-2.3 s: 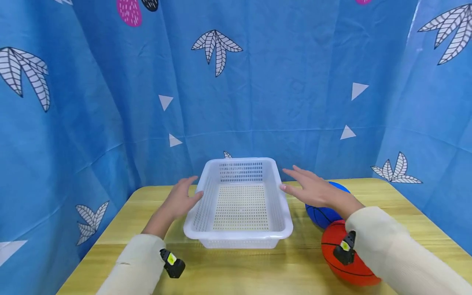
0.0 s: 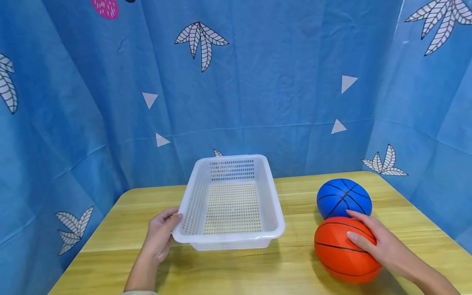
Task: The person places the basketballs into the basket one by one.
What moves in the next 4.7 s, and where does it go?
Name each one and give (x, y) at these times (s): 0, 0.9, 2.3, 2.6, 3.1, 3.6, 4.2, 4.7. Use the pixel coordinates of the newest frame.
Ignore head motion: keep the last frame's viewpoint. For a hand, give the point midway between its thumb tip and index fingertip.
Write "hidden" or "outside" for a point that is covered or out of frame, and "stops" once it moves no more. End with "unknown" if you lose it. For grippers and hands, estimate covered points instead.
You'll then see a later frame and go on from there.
orange basketball: (349, 250) (355, 253) (310, 209) (285, 196) (251, 201) (244, 209) stops
right hand: (347, 221) (358, 228) (314, 192) (287, 182) (250, 192) (239, 204) stops

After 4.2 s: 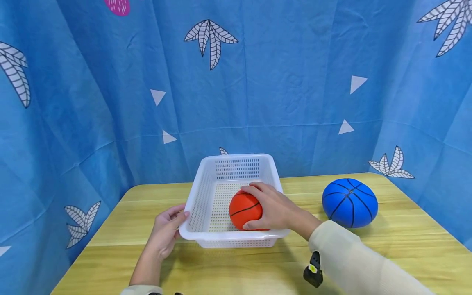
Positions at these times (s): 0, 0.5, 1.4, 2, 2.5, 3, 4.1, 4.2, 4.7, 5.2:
right hand: (244, 207) (245, 206) (266, 181) (301, 163) (333, 163) (348, 171) unknown

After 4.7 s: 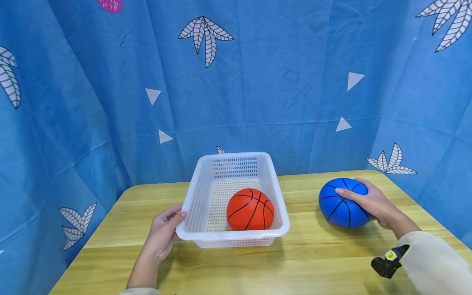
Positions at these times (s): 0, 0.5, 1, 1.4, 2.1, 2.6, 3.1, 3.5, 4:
blue basketball: (346, 203) (345, 203) (346, 203) (342, 197) (313, 170) (284, 159) (262, 158) (252, 160) (247, 165)
right hand: (348, 184) (348, 184) (349, 183) (345, 178) (317, 151) (288, 140) (264, 141) (251, 146) (245, 151)

